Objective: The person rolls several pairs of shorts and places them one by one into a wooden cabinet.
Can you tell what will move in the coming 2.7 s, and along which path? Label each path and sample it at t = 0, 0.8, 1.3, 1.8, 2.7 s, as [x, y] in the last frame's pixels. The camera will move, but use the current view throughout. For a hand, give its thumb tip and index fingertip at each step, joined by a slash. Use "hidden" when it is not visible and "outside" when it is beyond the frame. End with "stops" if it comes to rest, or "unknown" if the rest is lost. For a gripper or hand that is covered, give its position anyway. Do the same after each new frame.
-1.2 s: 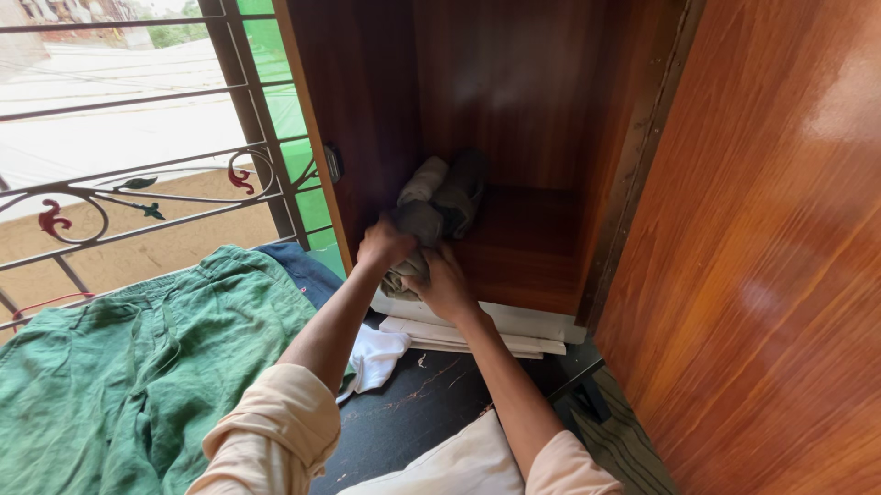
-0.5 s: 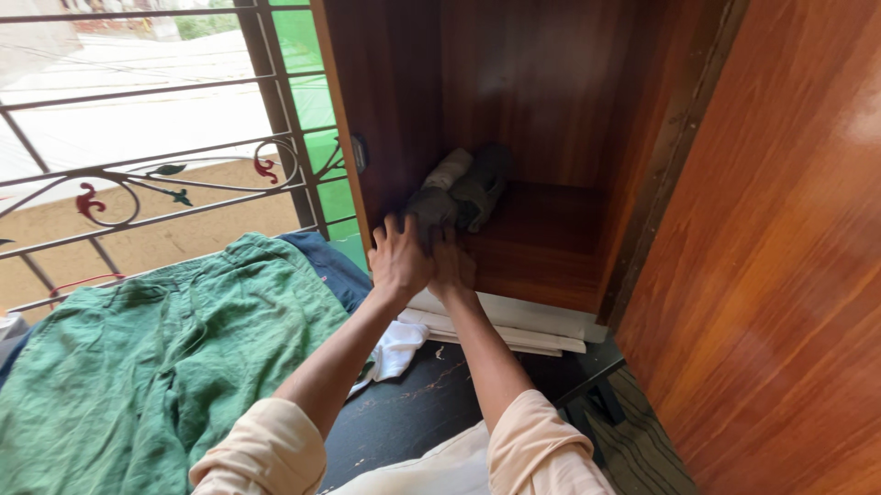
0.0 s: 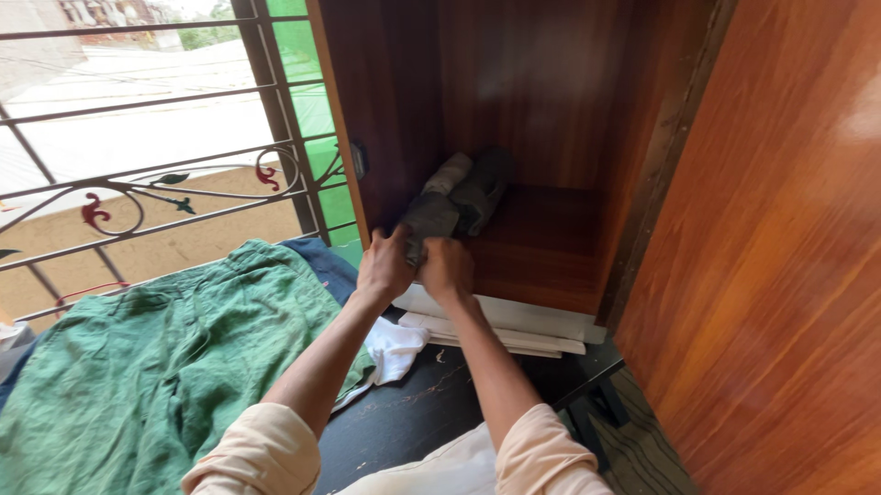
left hand: [410, 261]/[408, 226] [361, 269]/[382, 242] [227, 283]/[247, 255] [160, 366]/[175, 337] [184, 428]/[185, 391]
right hand: [423, 265]/[426, 262] [412, 249]/[408, 248] [290, 260]/[283, 253] [210, 313]/[209, 310] [242, 418]/[235, 402]

